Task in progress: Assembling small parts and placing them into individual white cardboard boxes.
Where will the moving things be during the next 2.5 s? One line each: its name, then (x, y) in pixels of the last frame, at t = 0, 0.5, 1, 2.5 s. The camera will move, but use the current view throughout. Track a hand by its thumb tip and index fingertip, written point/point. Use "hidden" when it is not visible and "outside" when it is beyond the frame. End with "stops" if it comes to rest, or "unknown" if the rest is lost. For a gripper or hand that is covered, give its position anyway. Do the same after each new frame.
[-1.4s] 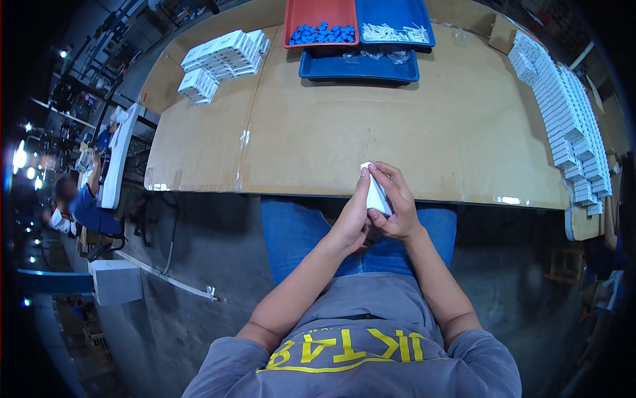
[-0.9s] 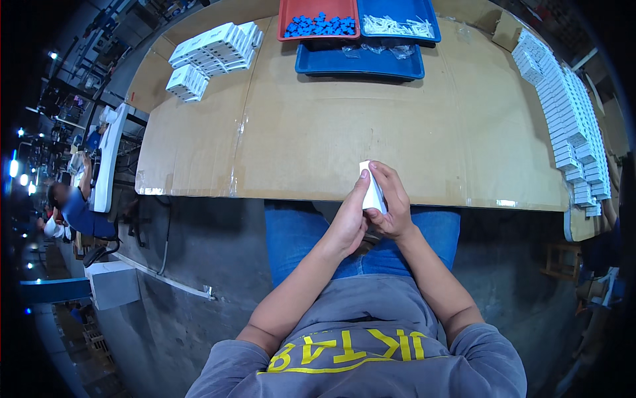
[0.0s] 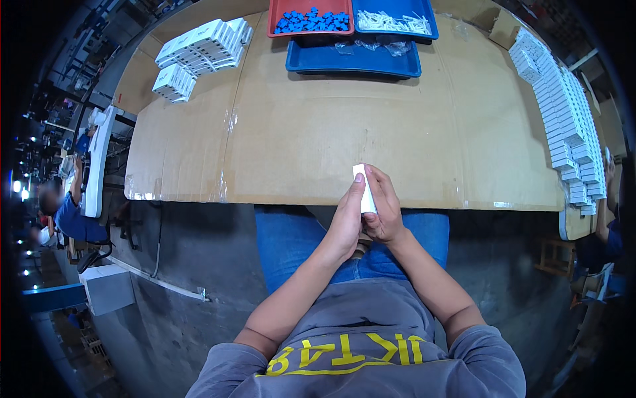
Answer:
small white cardboard box: (365, 189) (367, 190) (364, 193) (349, 184)
left hand: (357, 173)/(376, 182) (359, 176)/(377, 185) (356, 178)/(374, 184) (343, 180)/(346, 157)
right hand: (364, 217)/(366, 169) (371, 217)/(370, 171) (373, 217)/(366, 173) (354, 209)/(357, 179)

